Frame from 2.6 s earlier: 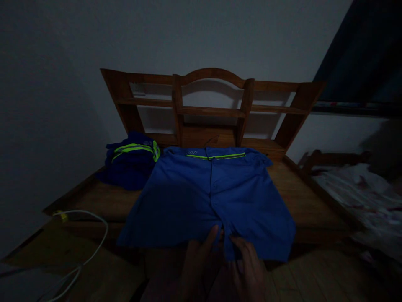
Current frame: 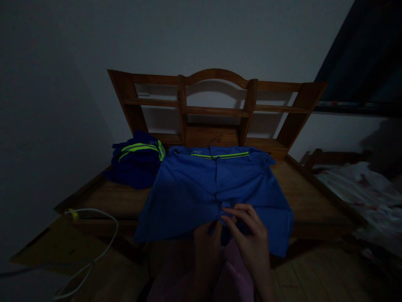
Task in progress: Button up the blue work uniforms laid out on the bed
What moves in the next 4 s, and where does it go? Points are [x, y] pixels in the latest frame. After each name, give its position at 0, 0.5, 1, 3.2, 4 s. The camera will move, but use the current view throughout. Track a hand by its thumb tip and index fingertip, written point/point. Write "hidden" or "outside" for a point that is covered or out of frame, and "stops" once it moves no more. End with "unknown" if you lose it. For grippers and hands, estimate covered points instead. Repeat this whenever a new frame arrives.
left hand: [222, 221]/[227, 227] [222, 220]/[227, 230] [214, 209]/[227, 222] [225, 219]/[224, 216] [227, 220]/[224, 214]
right hand: [227, 218]/[226, 211] [234, 214]/[230, 212] [228, 215]/[227, 212] [232, 216]/[230, 216] [235, 213]/[233, 218]

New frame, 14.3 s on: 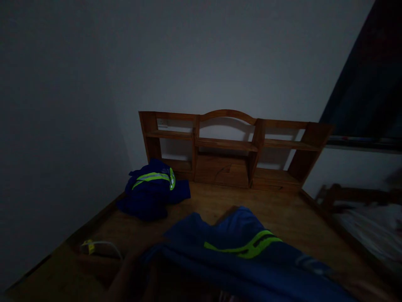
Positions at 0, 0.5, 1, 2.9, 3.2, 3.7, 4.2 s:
lighter blue work jacket with neon stripe: [264, 220] [305, 212] [331, 228] [304, 228] stops
dark blue work jacket with reflective stripes: [151, 190] [151, 190] [151, 190] [177, 215] [176, 215] [175, 215] [179, 225]

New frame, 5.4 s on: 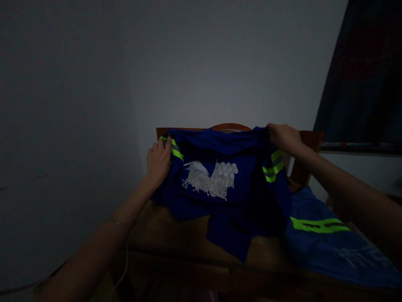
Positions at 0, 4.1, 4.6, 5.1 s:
dark blue work jacket with reflective stripes: [223, 186] [234, 140] [244, 120] [230, 152]
left hand: [170, 155]/[170, 136] [193, 54]/[191, 63] [165, 20]/outside unknown
right hand: [270, 132]/[270, 129] [280, 46]/[264, 64] outside [334, 31]/outside

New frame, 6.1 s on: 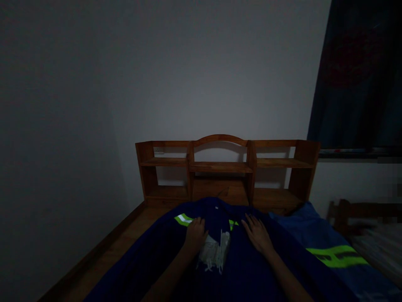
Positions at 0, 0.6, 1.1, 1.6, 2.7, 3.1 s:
left hand: [205, 228]/[204, 220] [196, 210]/[195, 210] [215, 220]/[212, 215] [219, 257]/[214, 246] [217, 220]/[217, 216] [212, 208]/[211, 198]
right hand: [245, 224]/[244, 217] [246, 223]/[245, 217] [247, 222]/[245, 217] [240, 225]/[245, 230] [230, 224]/[231, 222] [234, 208]/[234, 211]

